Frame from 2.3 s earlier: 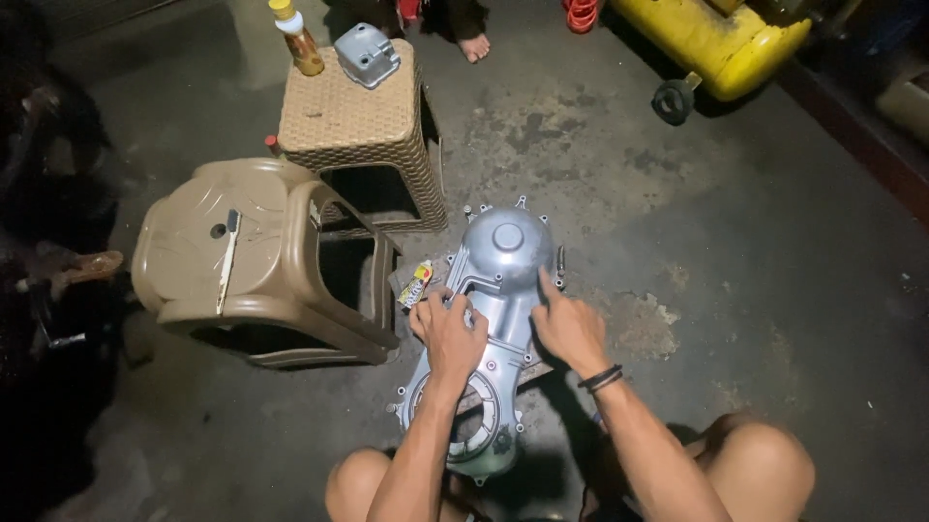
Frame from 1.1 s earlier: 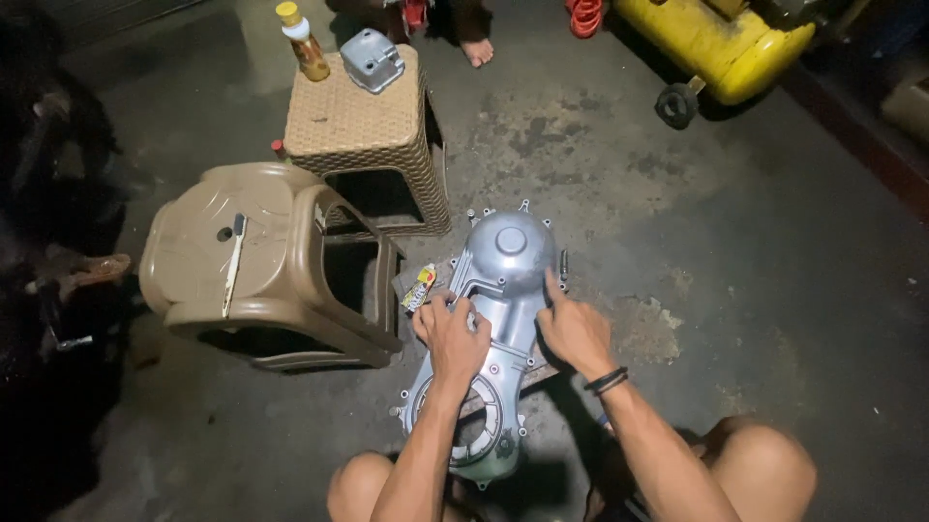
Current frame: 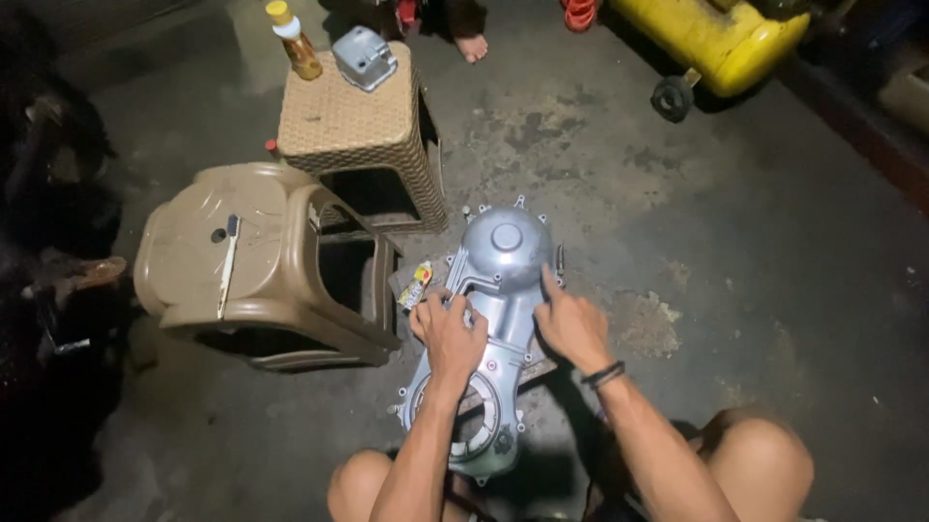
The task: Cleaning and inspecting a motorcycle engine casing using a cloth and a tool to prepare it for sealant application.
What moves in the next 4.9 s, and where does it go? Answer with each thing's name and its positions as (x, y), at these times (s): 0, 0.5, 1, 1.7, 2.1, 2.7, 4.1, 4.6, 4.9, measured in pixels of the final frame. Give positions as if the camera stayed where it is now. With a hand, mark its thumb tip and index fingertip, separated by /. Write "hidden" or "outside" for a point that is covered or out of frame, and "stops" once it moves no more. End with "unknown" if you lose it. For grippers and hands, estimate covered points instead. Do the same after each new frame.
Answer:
right hand: (544, 308)/(548, 269) (543, 315)/(544, 274) (543, 312)/(547, 272) (547, 302)/(552, 262) (539, 309)/(542, 266) (554, 268)/(556, 246) (556, 245)/(565, 266) (546, 248)/(554, 268) (557, 258)/(554, 247)

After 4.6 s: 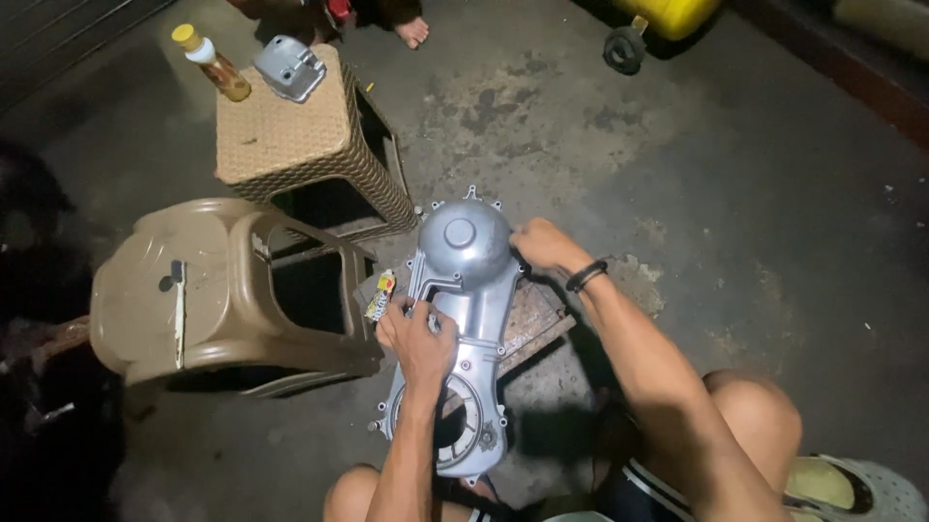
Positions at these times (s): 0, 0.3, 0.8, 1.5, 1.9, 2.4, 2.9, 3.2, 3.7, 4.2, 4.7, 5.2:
right hand: (507, 235)/(520, 253) (514, 246)/(513, 233) (516, 257)/(512, 242) (518, 246)/(513, 230) (517, 252)/(504, 221) (524, 261)/(506, 228) (526, 284)/(501, 250) (521, 294)/(495, 258) (507, 289)/(489, 256) (516, 297)/(493, 263) (525, 301)/(496, 270) (520, 292)/(493, 257)

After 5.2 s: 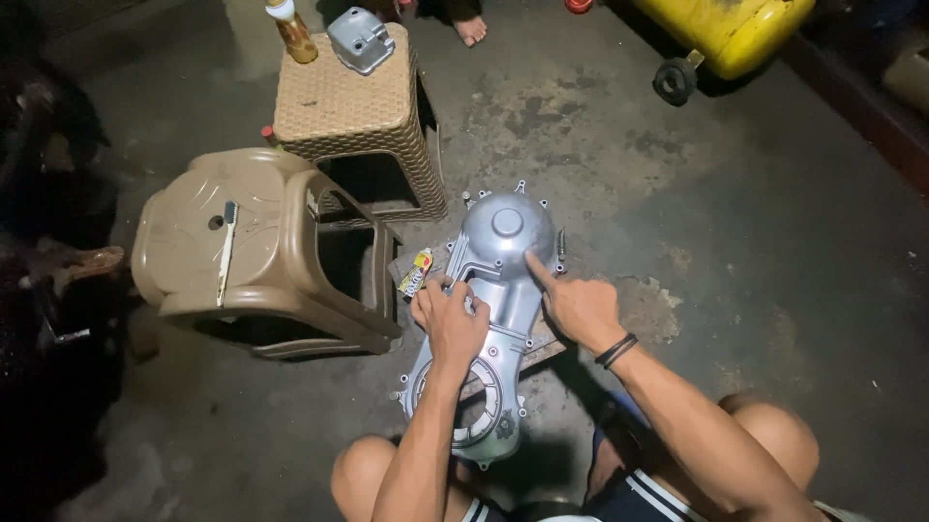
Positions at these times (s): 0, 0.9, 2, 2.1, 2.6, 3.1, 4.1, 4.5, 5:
right hand: (552, 295)/(531, 257) (562, 288)/(531, 257) (562, 295)/(527, 271) (567, 298)/(528, 277) (561, 307)/(545, 280) (554, 313)/(542, 290) (553, 313)/(531, 283) (553, 334)/(529, 307) (551, 318)/(557, 323)

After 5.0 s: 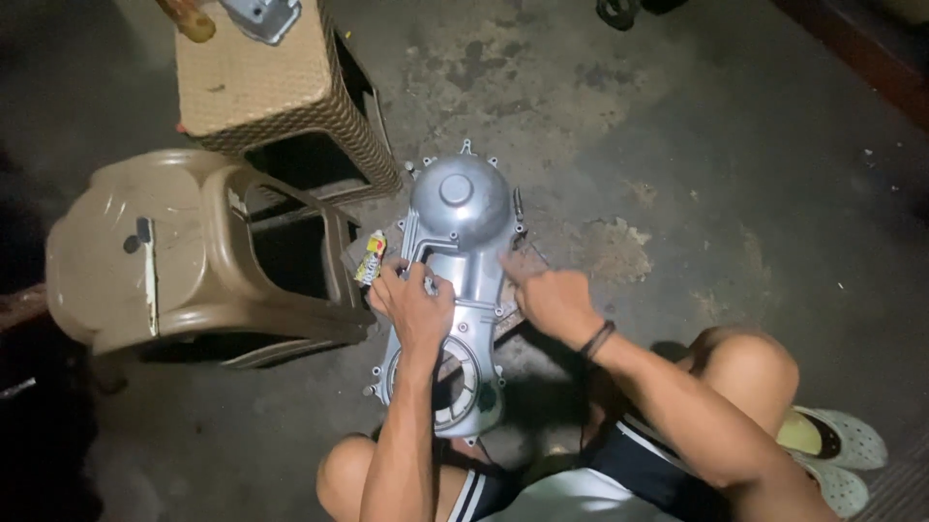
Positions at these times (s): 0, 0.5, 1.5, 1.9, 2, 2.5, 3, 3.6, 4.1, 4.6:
right hand: (513, 290)/(522, 293) (517, 270)/(506, 245) (500, 272)/(511, 230) (498, 264)/(509, 229) (497, 251)/(509, 224) (499, 242)/(508, 218) (495, 220)/(501, 198) (504, 198)/(504, 208) (503, 189)/(514, 212) (503, 202)/(508, 197)

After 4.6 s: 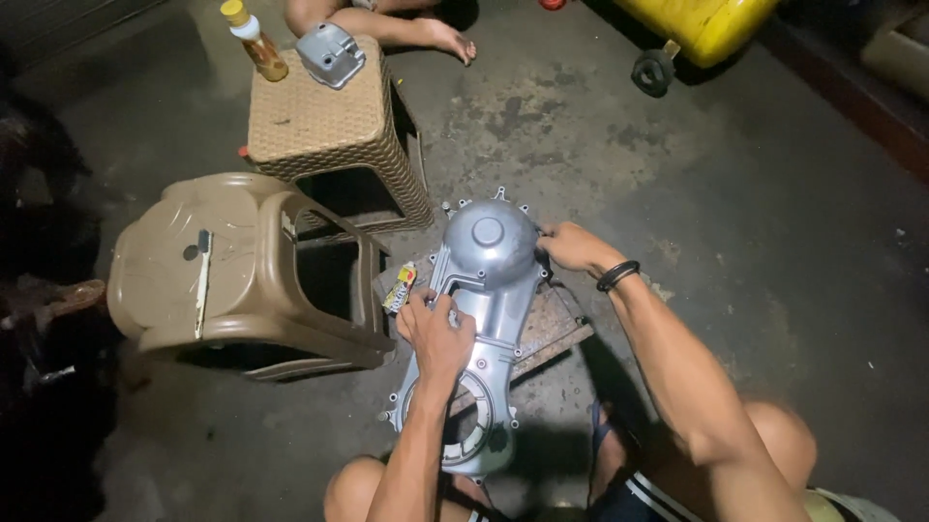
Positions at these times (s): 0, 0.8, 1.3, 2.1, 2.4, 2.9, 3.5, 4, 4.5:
right hand: (531, 241)/(535, 237) (528, 238)/(535, 228) (534, 244)/(538, 231) (528, 243)/(536, 236) (534, 240)/(548, 259) (532, 253)/(541, 245) (539, 244)/(550, 251) (539, 247)/(545, 243) (540, 243)/(549, 250)

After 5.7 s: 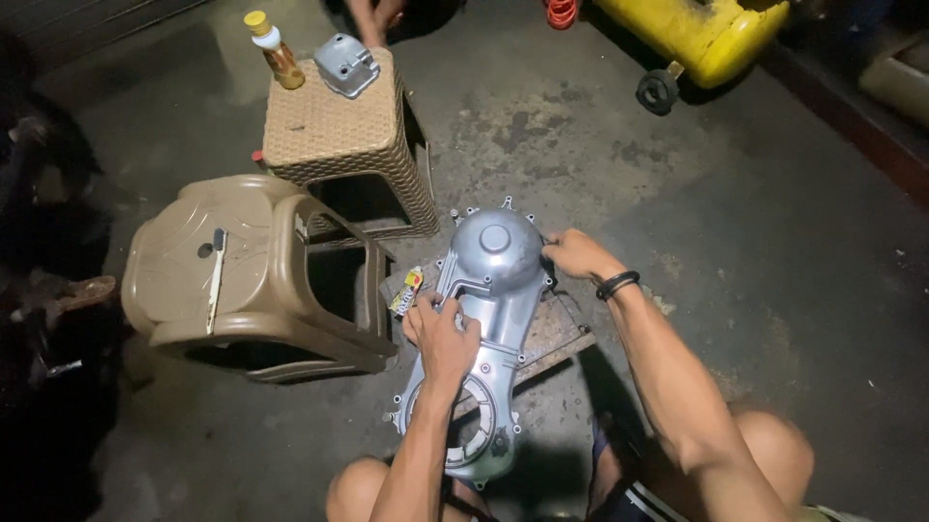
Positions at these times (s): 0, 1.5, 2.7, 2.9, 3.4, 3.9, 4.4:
left hand: (469, 322)/(460, 318) (472, 320)/(460, 319) (474, 320)/(463, 318) (472, 320)/(461, 319) (459, 318)/(450, 304) (487, 347)/(499, 326) (501, 362)/(499, 352)
right hand: (541, 249)/(547, 244) (543, 270)/(543, 245) (543, 277)/(533, 248) (545, 291)/(532, 258) (579, 302)/(552, 284) (500, 339)/(483, 337) (496, 362)/(496, 379)

